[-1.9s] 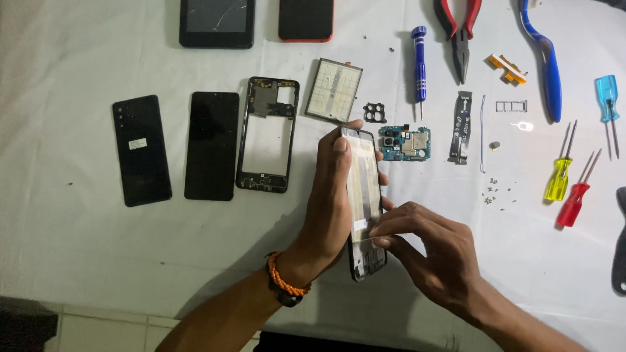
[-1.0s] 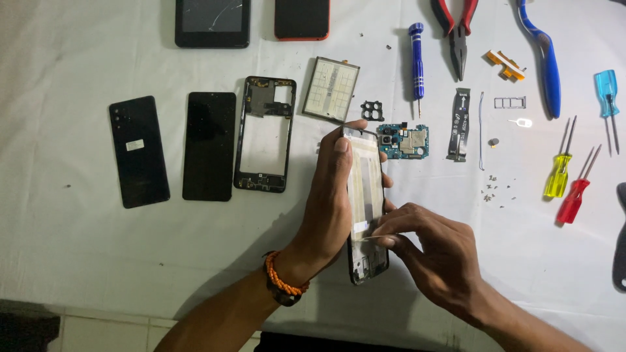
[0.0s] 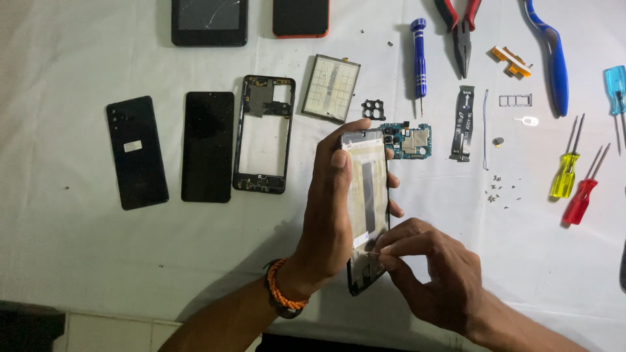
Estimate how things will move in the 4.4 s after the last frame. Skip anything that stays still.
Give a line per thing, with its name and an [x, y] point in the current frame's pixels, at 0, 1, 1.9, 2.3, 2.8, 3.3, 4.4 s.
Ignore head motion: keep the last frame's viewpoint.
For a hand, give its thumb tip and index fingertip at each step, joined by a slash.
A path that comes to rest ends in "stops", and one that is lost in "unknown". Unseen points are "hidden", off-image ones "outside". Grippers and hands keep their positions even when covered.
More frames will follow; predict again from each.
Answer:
grey metal phone chassis: [368, 210] [365, 208] [357, 204] [358, 203] [358, 201] [369, 202] [383, 218]
left hand: [342, 157]/[371, 126] [336, 155]/[366, 127] [319, 145]/[358, 118] [321, 146]/[362, 120] [325, 156]/[364, 121] [334, 150]/[379, 122] [355, 154]/[397, 144]
right hand: [387, 253]/[392, 255] [392, 251]/[393, 251] [382, 275]/[356, 244] [387, 280]/[356, 257] [368, 264]/[351, 266] [367, 259]/[350, 245] [379, 260]/[358, 238]

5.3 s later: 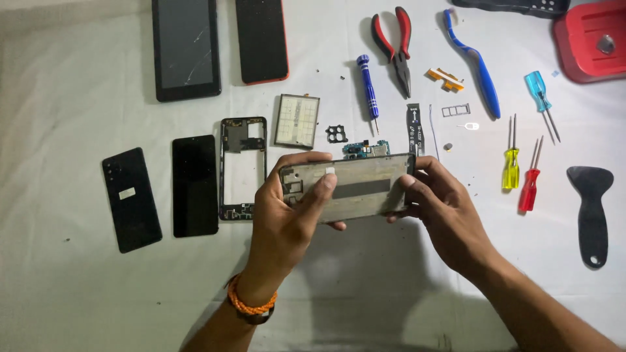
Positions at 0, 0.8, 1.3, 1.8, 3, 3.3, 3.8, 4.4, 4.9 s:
grey metal phone chassis: [348, 189] [364, 206] [365, 204] [368, 202] [386, 187] [379, 207] [362, 200] [334, 185] [342, 187]
blue toothbrush: [476, 61] [476, 61] [476, 61] [476, 61] [476, 61] [476, 61] [474, 63] [489, 48] [402, 151]
left hand: [333, 181]/[333, 163] [319, 186]/[327, 227] [300, 182]/[356, 166] [306, 175]/[354, 157] [342, 196]/[346, 159] [313, 173]/[360, 184] [339, 182]/[373, 155] [307, 161]/[358, 149] [305, 168]/[345, 152]
right hand: [405, 178]/[399, 178] [418, 179]/[411, 198] [417, 177]/[412, 192] [423, 173]/[417, 187] [443, 163]/[438, 182] [435, 175]/[428, 191] [498, 100]/[497, 95] [505, 72]/[501, 62] [402, 167]/[388, 159]

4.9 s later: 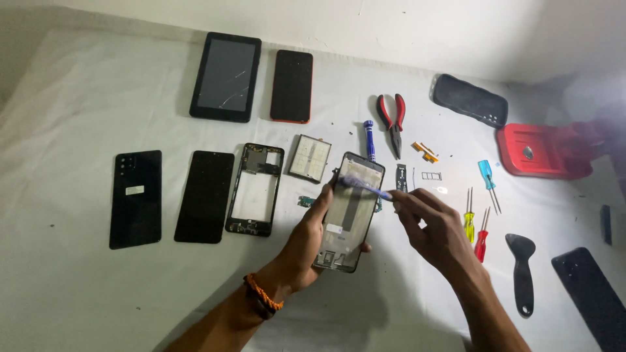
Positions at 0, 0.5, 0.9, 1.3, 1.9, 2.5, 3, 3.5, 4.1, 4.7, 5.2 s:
grey metal phone chassis: [350, 213] [353, 217] [348, 211] [355, 218] [343, 206] [342, 207] [345, 212] [345, 232] [352, 235] stops
blue toothbrush: [391, 198] [399, 190] [381, 216] [404, 194] [467, 156] [458, 151] stops
light blue screwdriver: [488, 183] [488, 183] [488, 183] [488, 183] [488, 183] [488, 183] [515, 170] [479, 199] [406, 233] stops
left hand: [328, 190]/[353, 187] [321, 183]/[370, 194] [314, 179]/[368, 204] [329, 191]/[353, 188] [327, 178]/[354, 174] [327, 182]/[352, 172] [331, 188]/[362, 184] [333, 202]/[346, 170] [345, 205]/[346, 172] [351, 207]/[349, 173] [351, 207]/[349, 175]
right hand: [397, 205]/[387, 197] [406, 199]/[400, 189] [392, 220]/[378, 213] [409, 200]/[401, 190] [479, 169]/[476, 158] [524, 174]/[523, 182] [514, 180]/[515, 180] [456, 189]/[458, 187] [394, 229]/[392, 227] [391, 231]/[391, 234] [399, 230]/[394, 228]

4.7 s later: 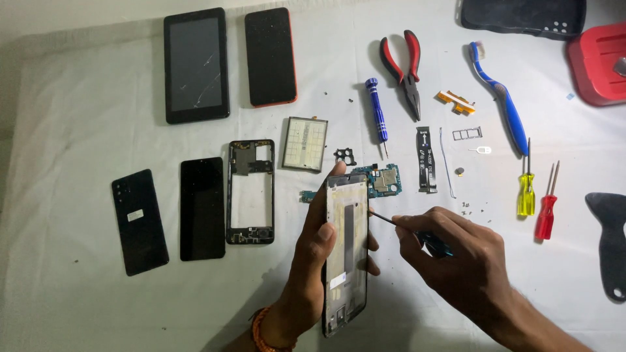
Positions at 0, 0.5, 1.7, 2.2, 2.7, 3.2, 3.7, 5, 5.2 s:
light blue screwdriver: [421, 235] [425, 232] [427, 213] [418, 208] [409, 210] [397, 230] [416, 256] [384, 278] [384, 275]
left hand: [330, 225]/[339, 166] [329, 226]/[339, 168] [351, 227]/[359, 172] [346, 223]/[364, 185] [355, 224]/[377, 189] [355, 216]/[380, 183] [332, 221]/[327, 189] [332, 217]/[352, 201] [333, 216]/[352, 201]
right hand: [406, 227]/[405, 232] [417, 224]/[408, 224] [417, 207]/[398, 215] [428, 198]/[397, 214] [413, 202]/[391, 227] [405, 229]/[370, 258] [399, 251]/[398, 242] [376, 271]/[373, 265] [375, 270]/[373, 264]

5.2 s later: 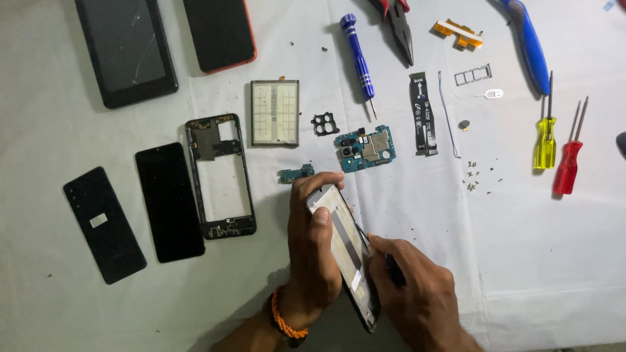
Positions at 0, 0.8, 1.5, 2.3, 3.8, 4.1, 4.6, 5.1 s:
grey metal phone chassis: [346, 254] [348, 259] [347, 256] [348, 258] [358, 266] [356, 263] [355, 259] [358, 263]
light blue screwdriver: [385, 258] [382, 250] [386, 256] [382, 248] [388, 244] [389, 247] stops
left hand: [316, 210]/[339, 183] [319, 213]/[343, 182] [318, 211]/[342, 180] [320, 211]/[342, 180] [337, 223]/[356, 189] [329, 219]/[351, 183] [326, 216]/[350, 183] [332, 219]/[353, 186]
right hand: [375, 251]/[373, 246] [370, 240]/[366, 237] [373, 244]/[370, 241] [370, 238]/[364, 233] [372, 227]/[370, 222] [377, 233]/[373, 227] stops

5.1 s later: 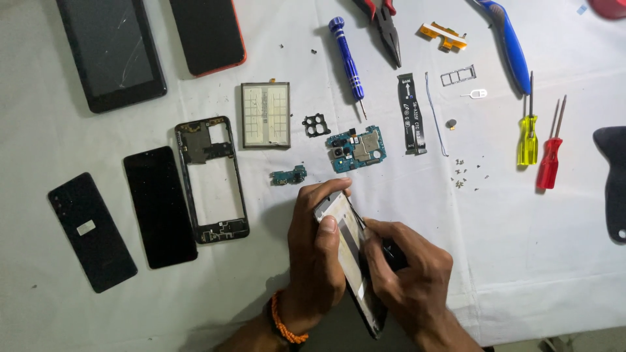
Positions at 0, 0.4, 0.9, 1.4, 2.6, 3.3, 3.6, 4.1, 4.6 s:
grey metal phone chassis: [352, 261] [355, 264] [357, 267] [354, 262] [352, 261] [355, 263] [362, 266] stops
light blue screwdriver: [385, 245] [383, 241] [384, 240] [385, 246] [383, 246] [397, 242] [399, 216] [384, 204] [389, 211]
right hand: [371, 231]/[367, 230] [369, 227]/[364, 220] [371, 226]/[366, 219] [374, 230]/[368, 230] [372, 231]/[368, 227] [385, 226]/[382, 220] [363, 215]/[362, 211] [365, 211]/[370, 207] [374, 209]/[381, 200]

